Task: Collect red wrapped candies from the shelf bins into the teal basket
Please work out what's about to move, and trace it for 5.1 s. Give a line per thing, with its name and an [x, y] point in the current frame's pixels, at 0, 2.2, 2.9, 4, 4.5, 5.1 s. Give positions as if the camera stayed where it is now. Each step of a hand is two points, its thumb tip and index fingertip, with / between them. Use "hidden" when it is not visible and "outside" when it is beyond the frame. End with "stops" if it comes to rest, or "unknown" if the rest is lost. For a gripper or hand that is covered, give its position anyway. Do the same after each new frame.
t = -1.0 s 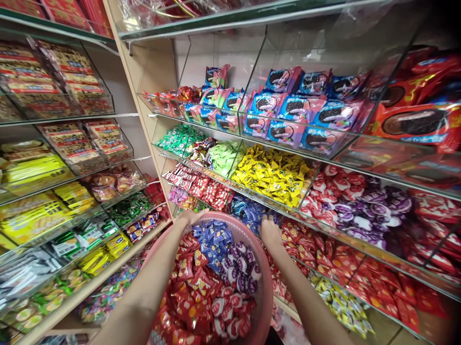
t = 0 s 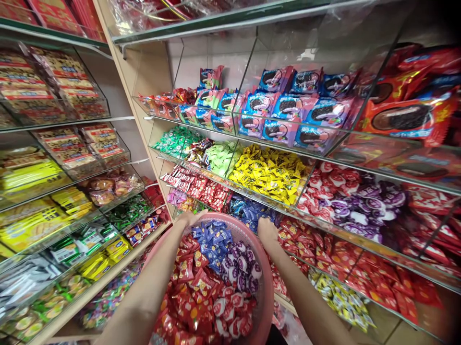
right hand: [264, 224]/[259, 226] [256, 216]/[263, 212] [258, 219]/[263, 210] [227, 237]/[229, 229] [248, 221]/[249, 216] [264, 218]/[260, 218]

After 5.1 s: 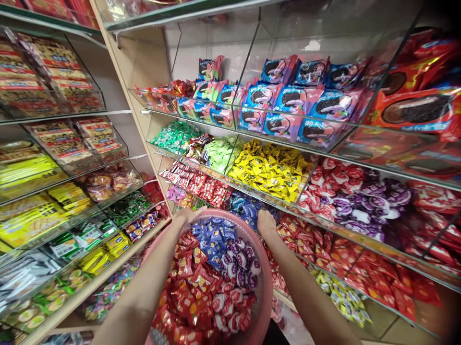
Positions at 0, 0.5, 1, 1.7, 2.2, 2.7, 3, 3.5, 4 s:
right hand: [264, 215]/[260, 215] [259, 217]/[258, 209] [234, 237]/[233, 230] [232, 256]/[225, 249] [227, 260]/[220, 251] [255, 216]/[256, 205] [255, 215]/[255, 207] [222, 228]/[225, 228] [239, 233]/[242, 229]

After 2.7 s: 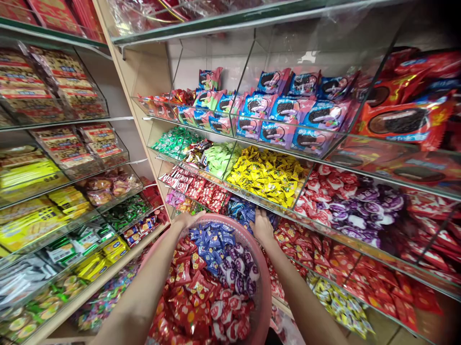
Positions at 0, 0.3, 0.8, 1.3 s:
right hand: [254, 221]/[254, 210] [254, 220]/[254, 212] [220, 233]/[224, 234] [238, 238]/[240, 235]

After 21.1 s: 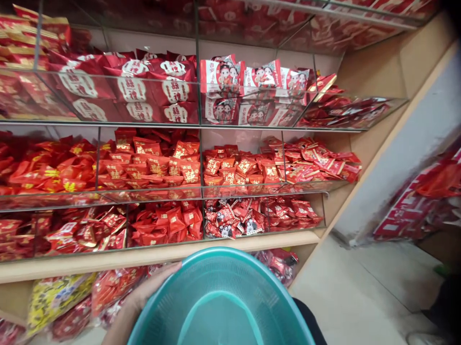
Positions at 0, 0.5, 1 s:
teal plastic basket: [220, 309] [220, 293] [215, 293]

